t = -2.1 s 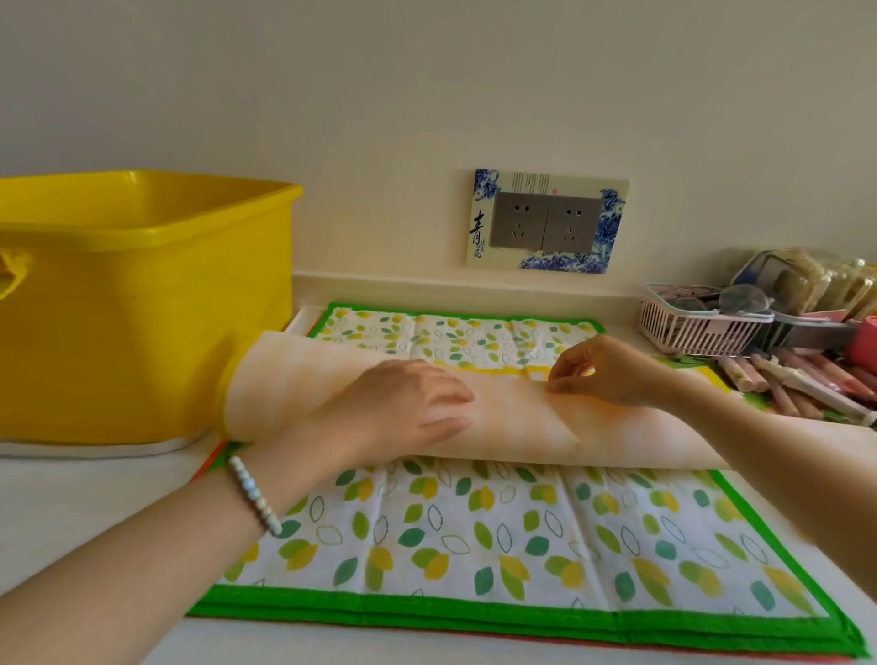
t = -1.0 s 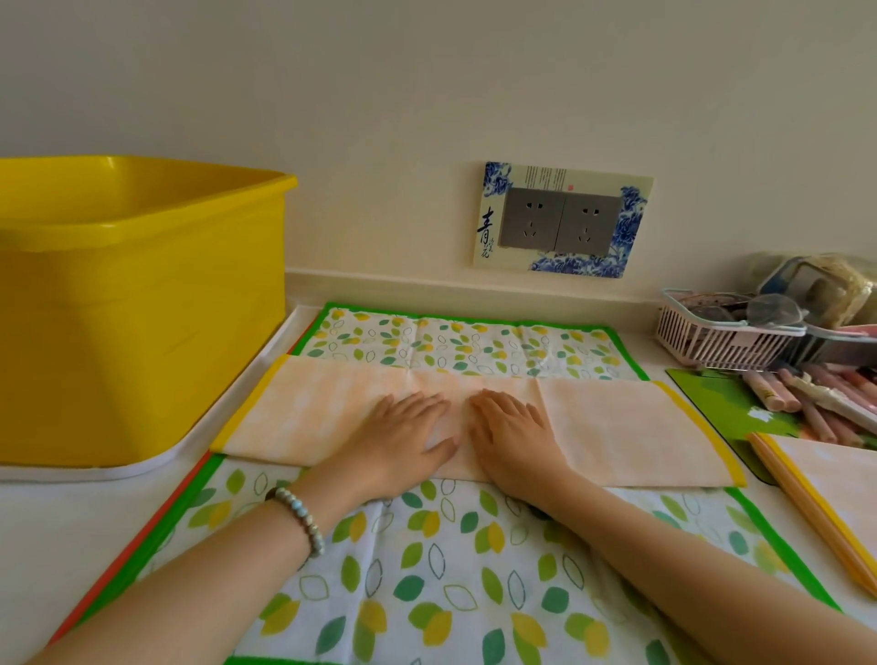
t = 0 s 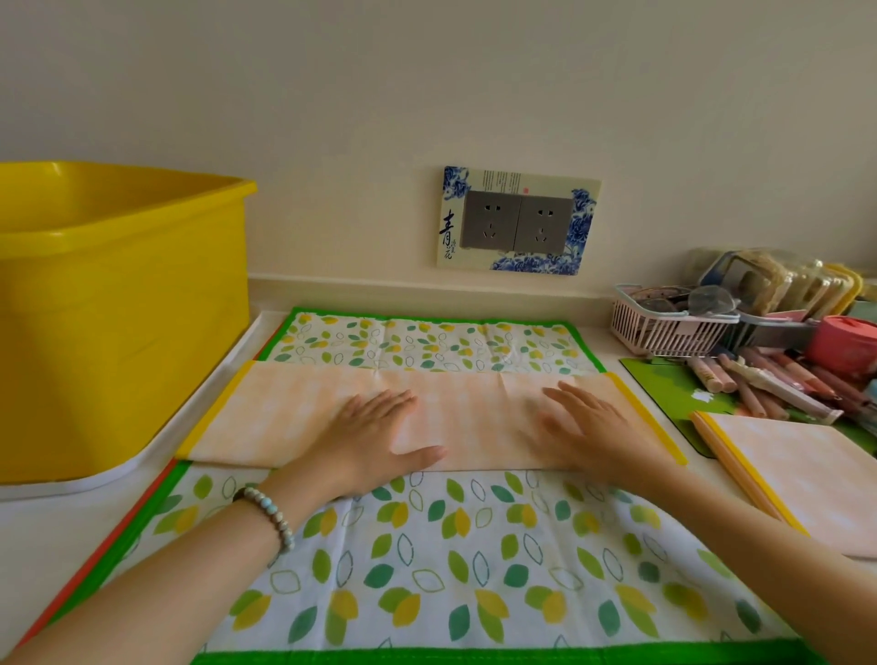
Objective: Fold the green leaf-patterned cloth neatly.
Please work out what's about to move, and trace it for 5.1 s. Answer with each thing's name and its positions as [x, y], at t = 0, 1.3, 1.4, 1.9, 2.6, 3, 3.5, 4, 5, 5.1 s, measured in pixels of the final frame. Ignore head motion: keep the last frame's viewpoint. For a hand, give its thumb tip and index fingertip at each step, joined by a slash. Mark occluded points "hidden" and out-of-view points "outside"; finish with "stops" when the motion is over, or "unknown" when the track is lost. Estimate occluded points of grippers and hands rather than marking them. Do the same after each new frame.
peach checkered cloth with yellow trim: [441, 415] [433, 418] [433, 415] [434, 417] [432, 424] [453, 423] [459, 435] [453, 437] [446, 391] [452, 394]
left hand: [441, 449]/[418, 389] [346, 405]/[320, 385] [379, 394]/[360, 367] [453, 385]/[421, 372] [403, 356]/[395, 337] [398, 381]/[376, 361] [407, 527]/[420, 450] [381, 633]/[412, 450] [386, 434]/[388, 420] [398, 427]/[379, 411]
right hand: [539, 415]/[540, 385] [450, 447]/[450, 403] [449, 446]/[450, 403] [470, 414]/[468, 404] [501, 386]/[529, 368] [494, 429]/[529, 386] [515, 425]/[514, 385] [563, 499]/[513, 461] [533, 420]/[520, 418] [516, 404]/[520, 419]

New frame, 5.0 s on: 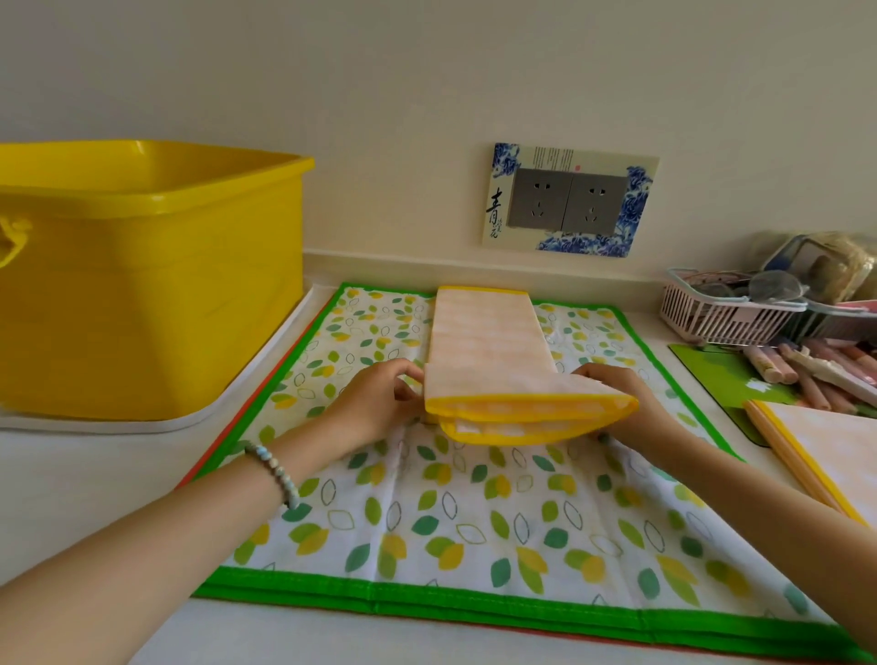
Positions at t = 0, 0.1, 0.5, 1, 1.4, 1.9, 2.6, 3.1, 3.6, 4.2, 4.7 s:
peach checkered cloth with yellow trim: [491, 363] [496, 367] [492, 362] [490, 356] [492, 355] [495, 355] [489, 354] [485, 391] [513, 446] [531, 361] [507, 383]
left hand: [431, 401]/[434, 387] [443, 395]/[425, 379] [449, 392]/[432, 368] [478, 408]/[476, 372] [474, 410]/[476, 372] [478, 410]/[476, 373] [455, 406]/[461, 369] [418, 436]/[481, 399] [394, 480]/[509, 468] [449, 409]/[443, 420] [450, 405]/[430, 397]
right hand: [577, 397]/[563, 395] [559, 381]/[563, 396] [542, 385]/[556, 402] [510, 419]/[498, 374] [531, 461]/[504, 406] [574, 423]/[550, 391] [554, 405]/[525, 388] [584, 454]/[550, 432] [579, 513]/[540, 454] [586, 406]/[574, 418] [559, 398]/[575, 386]

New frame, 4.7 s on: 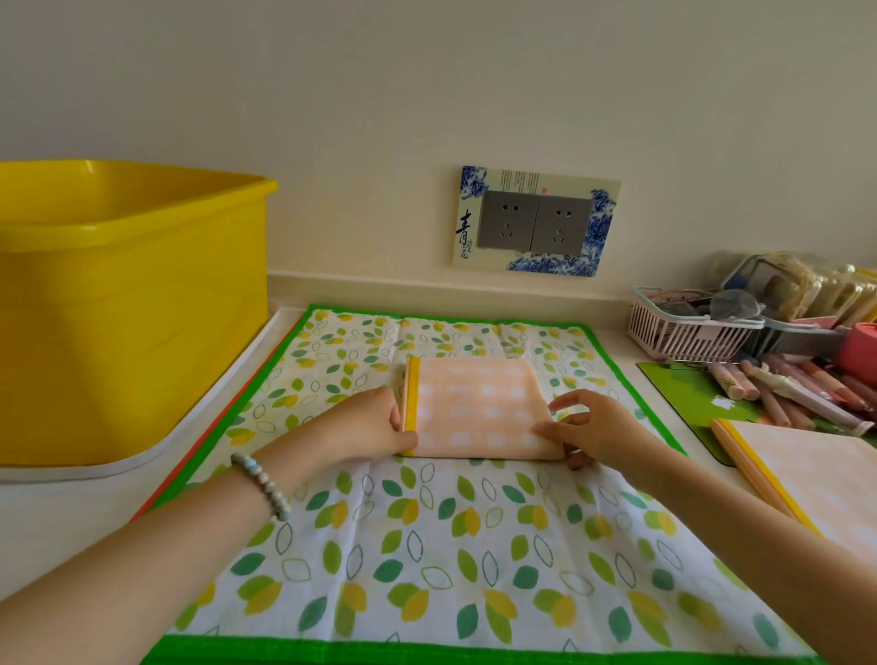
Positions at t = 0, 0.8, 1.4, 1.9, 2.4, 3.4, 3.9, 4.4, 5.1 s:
peach checkered cloth with yellow trim: [477, 409] [461, 411] [477, 415] [478, 419] [465, 423] [478, 409] [477, 391] [601, 326] [800, 450]
left hand: [418, 433]/[398, 426] [443, 404]/[444, 374] [447, 397]/[444, 378] [445, 377]/[444, 353] [444, 377]/[439, 351] [441, 406]/[400, 369] [434, 397]/[409, 373] [546, 327]/[555, 342] [783, 448]/[772, 455]
right hand: [529, 423]/[546, 410] [469, 379]/[464, 359] [505, 399]/[515, 370] [503, 384]/[506, 362] [463, 378]/[478, 354] [539, 398]/[542, 406] [504, 395]/[506, 382] [670, 336]/[664, 310] outside

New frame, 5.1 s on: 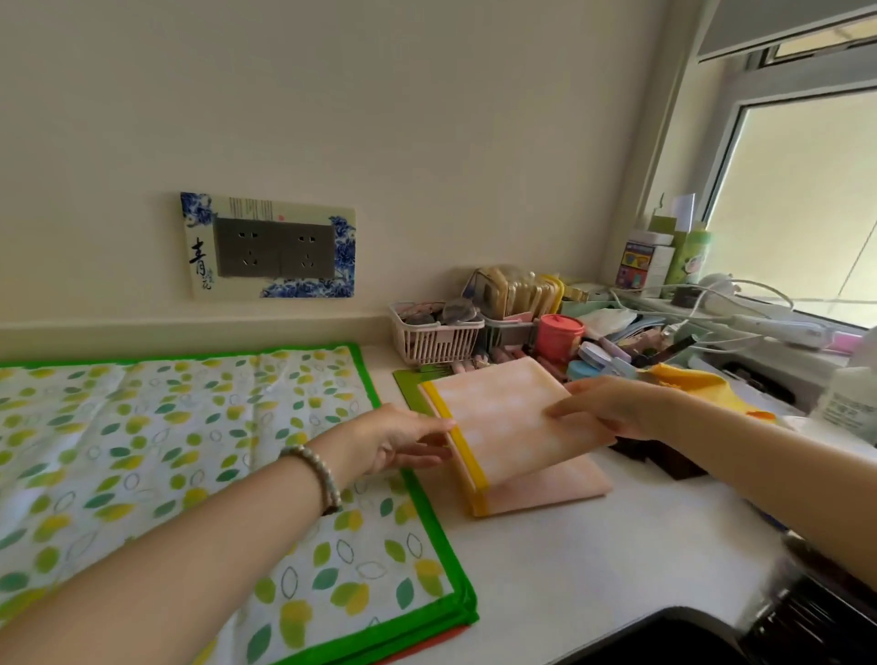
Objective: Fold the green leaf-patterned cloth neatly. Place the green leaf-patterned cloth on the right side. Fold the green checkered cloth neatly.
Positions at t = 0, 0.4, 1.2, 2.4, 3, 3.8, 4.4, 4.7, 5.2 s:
peach checkered cloth with yellow trim: [510, 422] [515, 443] [513, 448] [506, 430] stops
green leaf-patterned cloth: [185, 459] [185, 459] [185, 459] [185, 459] [186, 471] [220, 444] [227, 452] [219, 442] [227, 443]
left hand: [457, 427]/[454, 434] [462, 442]/[455, 447] [468, 443]/[447, 451] [99, 640]/[144, 534] outside [34, 406]/[44, 369] [121, 485]/[135, 444] [122, 485]/[132, 441] [119, 501]/[127, 440]
right hand: [542, 412]/[545, 403] [545, 439]/[555, 427] [542, 438]/[554, 428] outside/[211, 556] outside [242, 391]/[245, 390] [246, 404]/[251, 399] [148, 447]/[157, 425] [215, 450]/[231, 417]

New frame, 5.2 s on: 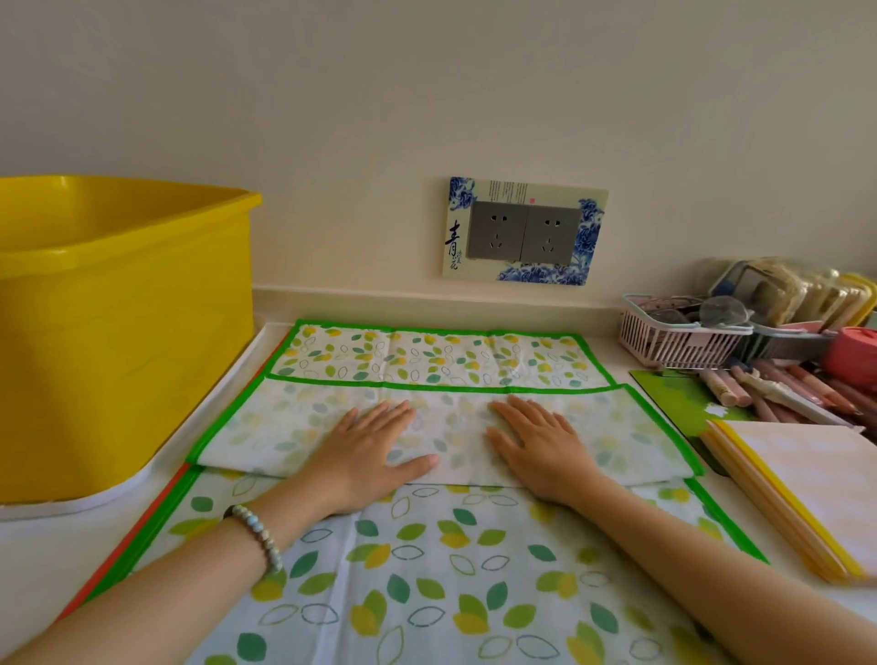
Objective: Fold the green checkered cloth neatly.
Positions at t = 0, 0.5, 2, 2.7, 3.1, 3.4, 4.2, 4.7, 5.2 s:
green leaf-patterned cloth: [445, 411] [446, 410] [443, 408] [447, 403] [457, 440] [469, 439] [457, 431] [448, 430] [446, 431]
left hand: [433, 458]/[416, 402] [439, 462]/[420, 401] [398, 488]/[413, 447] [363, 441]/[344, 463] [364, 439]/[315, 456] [375, 389]/[369, 387] [435, 446]/[437, 411] [432, 452]/[428, 409] [442, 472]/[425, 409]
right hand: [490, 426]/[492, 395] [561, 422]/[562, 394] [458, 466]/[449, 422] [520, 467]/[494, 445] [559, 457]/[557, 487] [560, 412]/[559, 421] [511, 390]/[512, 388] [459, 387]/[454, 369] [451, 427]/[450, 397]

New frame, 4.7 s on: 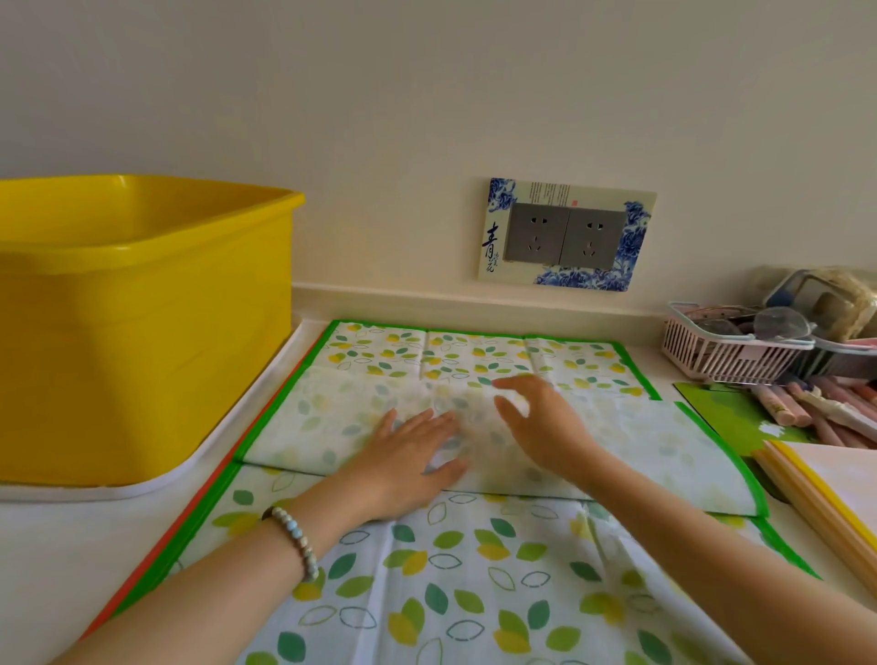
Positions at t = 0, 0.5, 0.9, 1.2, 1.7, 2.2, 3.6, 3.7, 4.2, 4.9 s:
green leaf-patterned cloth: [477, 435] [476, 438] [481, 436] [485, 435] [486, 432] [477, 438] [471, 464] [462, 454] [488, 460] [504, 487]
left hand: [466, 458]/[462, 414] [478, 480]/[459, 413] [478, 481]/[461, 411] [478, 474]/[462, 411] [472, 467]/[474, 421] [387, 459]/[397, 416] [470, 407]/[472, 405] [455, 387]/[463, 376] [437, 395]/[438, 392] [434, 571]/[453, 485]
right hand: [495, 393]/[490, 375] [485, 433]/[484, 402] [617, 449]/[616, 416] [608, 440]/[609, 411] [483, 471]/[483, 423] [485, 473]/[483, 423] [522, 438]/[526, 413] [532, 431]/[540, 398] [537, 446]/[526, 435] [591, 470]/[570, 433]

